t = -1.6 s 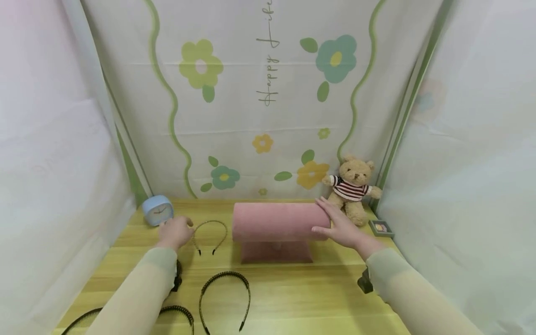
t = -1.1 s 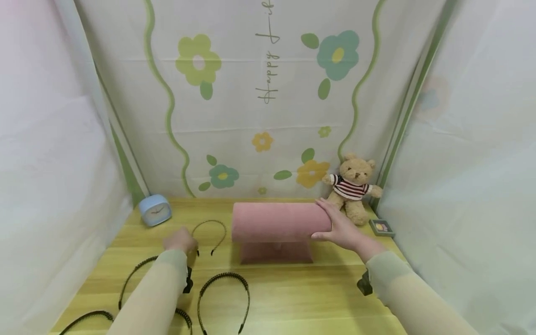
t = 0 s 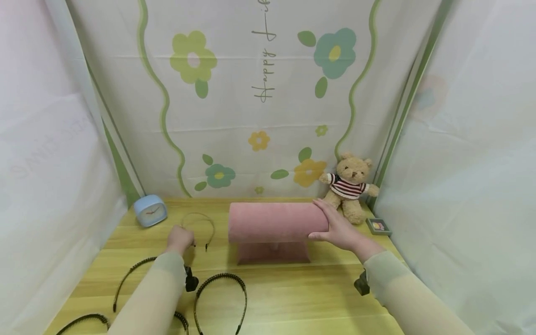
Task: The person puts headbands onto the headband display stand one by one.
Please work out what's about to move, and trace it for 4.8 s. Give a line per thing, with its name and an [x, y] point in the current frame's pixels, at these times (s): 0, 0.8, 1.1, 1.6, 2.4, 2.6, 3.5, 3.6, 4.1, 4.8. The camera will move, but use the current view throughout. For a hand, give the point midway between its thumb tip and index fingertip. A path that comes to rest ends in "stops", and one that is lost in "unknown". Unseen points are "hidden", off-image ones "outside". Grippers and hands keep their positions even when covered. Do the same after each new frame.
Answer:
thin gold headband: hidden [211, 211] [218, 207] [226, 214] [231, 218] [232, 217] [224, 216] [225, 213] [227, 209] [234, 217]

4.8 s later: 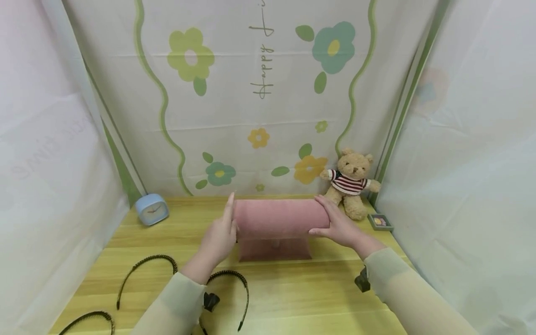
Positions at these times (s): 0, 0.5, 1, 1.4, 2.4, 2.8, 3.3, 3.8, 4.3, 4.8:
thin gold headband: [234, 214] [231, 212] [227, 204] [231, 201] [229, 209] [222, 209] [218, 220] [225, 226] [223, 226] [216, 224]
left hand: [234, 206] [230, 208] [225, 198] [230, 195] [227, 192] [218, 194] [217, 200] [220, 211] [219, 212] [215, 207]

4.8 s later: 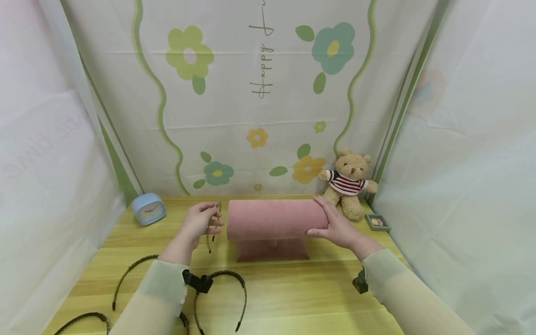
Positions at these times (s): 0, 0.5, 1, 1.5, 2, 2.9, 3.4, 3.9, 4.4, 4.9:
thin gold headband: [214, 224] [217, 211] [221, 210] [224, 210] [227, 210] [238, 216] [238, 219] [238, 219] [240, 218] [249, 219]
left hand: [214, 207] [210, 194] [216, 194] [220, 192] [223, 194] [239, 201] [237, 204] [236, 214] [240, 215] [248, 214]

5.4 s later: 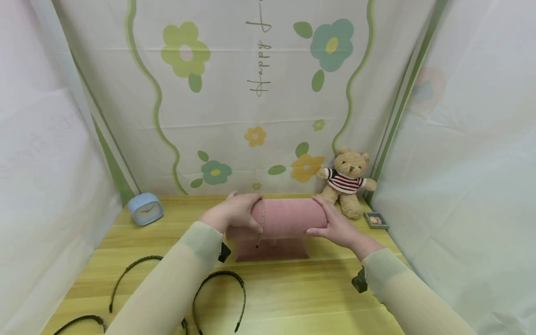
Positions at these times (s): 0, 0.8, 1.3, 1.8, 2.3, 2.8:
thin gold headband: [263, 219] [278, 219] [290, 218] [293, 218] [300, 218] [309, 217]
left hand: [262, 214] [278, 213] [290, 213] [293, 217] [301, 216] [309, 215]

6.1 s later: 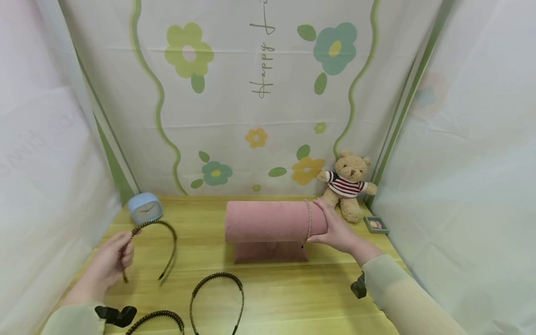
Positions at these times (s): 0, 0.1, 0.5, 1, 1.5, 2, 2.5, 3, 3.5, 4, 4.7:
dark toothed headband: [151, 246] [160, 242] [173, 225] [194, 218] [220, 207] [225, 208] [232, 216] [239, 215] [243, 222] stops
left hand: [129, 238] [134, 232] [153, 224] [182, 214] [216, 206] [223, 204] [232, 209] [239, 203] [241, 224] [237, 218] [243, 219]

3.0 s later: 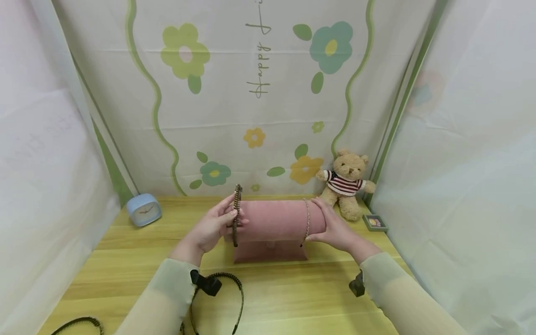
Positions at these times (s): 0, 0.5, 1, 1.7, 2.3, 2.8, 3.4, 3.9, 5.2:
dark toothed headband: [237, 214] [241, 222] [241, 222] [241, 221] [263, 220] [287, 220] [294, 220] stops
left hand: [236, 202] [239, 224] [235, 217] [241, 218] [265, 218] [288, 215] [296, 213] [273, 214] unknown

